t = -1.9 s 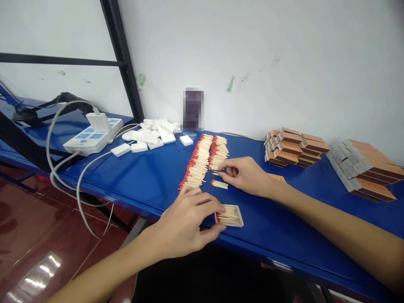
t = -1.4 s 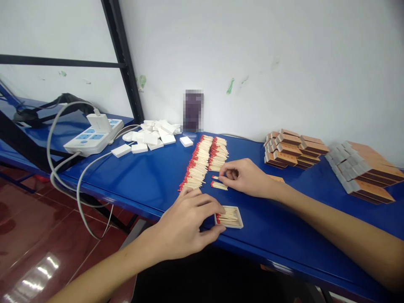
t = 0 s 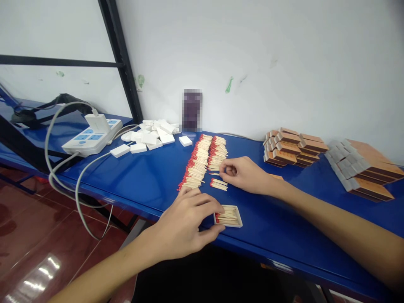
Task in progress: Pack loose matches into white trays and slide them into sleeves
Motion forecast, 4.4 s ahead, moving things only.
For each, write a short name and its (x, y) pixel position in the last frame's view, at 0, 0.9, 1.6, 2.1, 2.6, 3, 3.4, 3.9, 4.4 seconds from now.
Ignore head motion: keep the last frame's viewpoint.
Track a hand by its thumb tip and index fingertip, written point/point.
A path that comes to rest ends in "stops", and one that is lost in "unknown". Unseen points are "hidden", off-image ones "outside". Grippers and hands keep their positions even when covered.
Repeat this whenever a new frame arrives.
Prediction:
right hand: (223, 175)/(224, 178) (220, 174)/(222, 178) (218, 173)/(221, 177) (219, 177)/(223, 180) (220, 180)/(224, 181) (219, 178)/(224, 181) (216, 180)/(223, 181) (216, 182)/(223, 181) (214, 184)/(223, 181)

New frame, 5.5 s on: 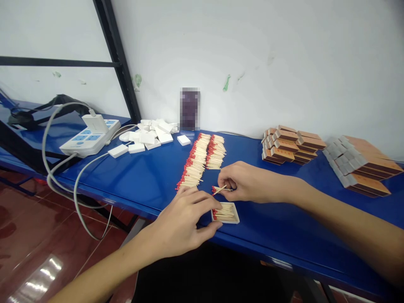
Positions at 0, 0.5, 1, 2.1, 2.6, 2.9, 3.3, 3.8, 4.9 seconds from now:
small bunch of red-tipped matches: (220, 189) (222, 189) (221, 206) hidden hidden hidden hidden hidden hidden
stray red-tipped matches: hidden hidden hidden hidden (219, 194) (219, 194) (220, 194) (220, 194) (219, 182)
left hand: (220, 223)/(224, 213) (217, 221)/(221, 206) (216, 220)/(220, 195) (219, 220)/(218, 215) (218, 221)/(219, 210) (216, 220)/(212, 211) (220, 221)/(218, 217) (219, 218)/(227, 210) (215, 219)/(215, 210)
right hand: (225, 193)/(231, 194) (225, 194)/(229, 195) (230, 211)/(233, 212) (224, 204)/(225, 208) (238, 204)/(236, 206) (230, 206)/(230, 209) (227, 209)/(227, 208) (226, 197)/(229, 196) (226, 184)/(223, 181)

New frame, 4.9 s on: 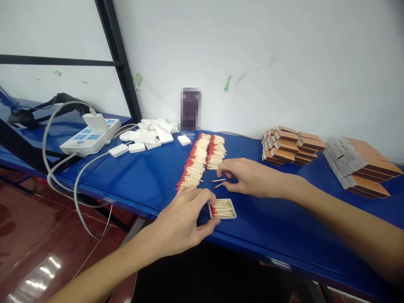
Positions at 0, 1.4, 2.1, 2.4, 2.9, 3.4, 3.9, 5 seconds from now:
stray red-tipped matches: (219, 183) (226, 182) (223, 202) hidden hidden hidden hidden hidden
left hand: (215, 219)/(215, 210) (216, 217)/(227, 212) (217, 218)/(217, 214) (218, 218)/(219, 211) (219, 217)/(221, 213) (219, 218)/(223, 206) (219, 218)/(220, 214) (218, 218)/(219, 215)
right hand: (226, 184)/(223, 182) (230, 183)/(236, 186) (226, 207)/(232, 207) (224, 204)/(233, 206) (222, 205)/(232, 206) (224, 206)/(231, 205) (219, 171)/(218, 172) (218, 168)/(213, 174)

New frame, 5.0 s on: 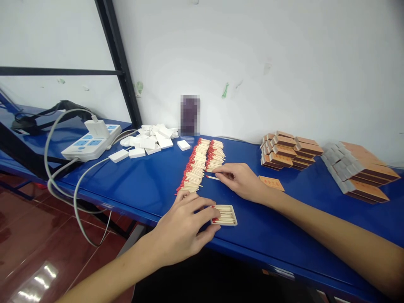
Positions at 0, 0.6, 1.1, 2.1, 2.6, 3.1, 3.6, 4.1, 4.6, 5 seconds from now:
right hand: (217, 173)/(213, 179) (218, 174)/(215, 181) (219, 175)/(213, 179) (220, 181)/(220, 182) (219, 175)/(217, 179) (219, 176)/(219, 181) (219, 176)/(215, 179) (219, 179)/(214, 182) (214, 181)/(213, 181) (213, 182)/(212, 182)

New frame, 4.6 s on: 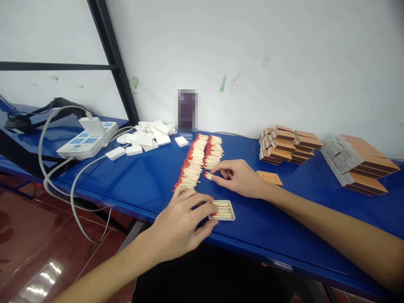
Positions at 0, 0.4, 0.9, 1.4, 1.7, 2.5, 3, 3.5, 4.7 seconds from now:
small bunch of red-tipped matches: (211, 177) (211, 177) (212, 178) (216, 184) (220, 186) (222, 190) (224, 189) (220, 206) (221, 206)
left hand: (216, 218)/(217, 215) (217, 219)/(217, 216) (216, 218)/(218, 216) (216, 218)/(217, 215) (216, 219)/(219, 214) (215, 219)/(220, 209) (214, 219)/(217, 197) (213, 217)/(214, 212) (215, 219)/(224, 209)
right hand: (212, 177)/(211, 177) (211, 178)/(210, 178) (212, 180)/(212, 181) (216, 186)/(223, 189) (225, 189)/(228, 191) (225, 194)/(232, 195) (231, 194)/(235, 195) (226, 215)/(229, 217) (228, 212)/(230, 210)

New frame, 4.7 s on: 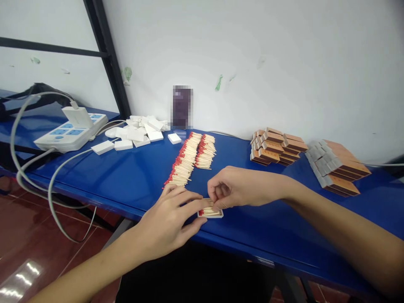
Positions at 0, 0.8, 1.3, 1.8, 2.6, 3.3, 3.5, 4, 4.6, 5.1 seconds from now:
left hand: (204, 217)/(213, 208) (205, 219)/(208, 215) (204, 219)/(210, 207) (205, 219)/(209, 207) (209, 223)/(211, 212) (208, 220)/(210, 212) (207, 220)/(211, 204) (205, 222)/(212, 218) (204, 217)/(209, 207) (205, 218)/(213, 212)
right hand: (216, 211)/(219, 209) (210, 205)/(217, 203) (211, 206)/(211, 204) (213, 206)/(212, 202) (208, 214)/(213, 205) (210, 212)/(211, 203) (215, 214)/(213, 205) (212, 203)/(214, 206) (212, 206)/(214, 204) (214, 204)/(207, 202)

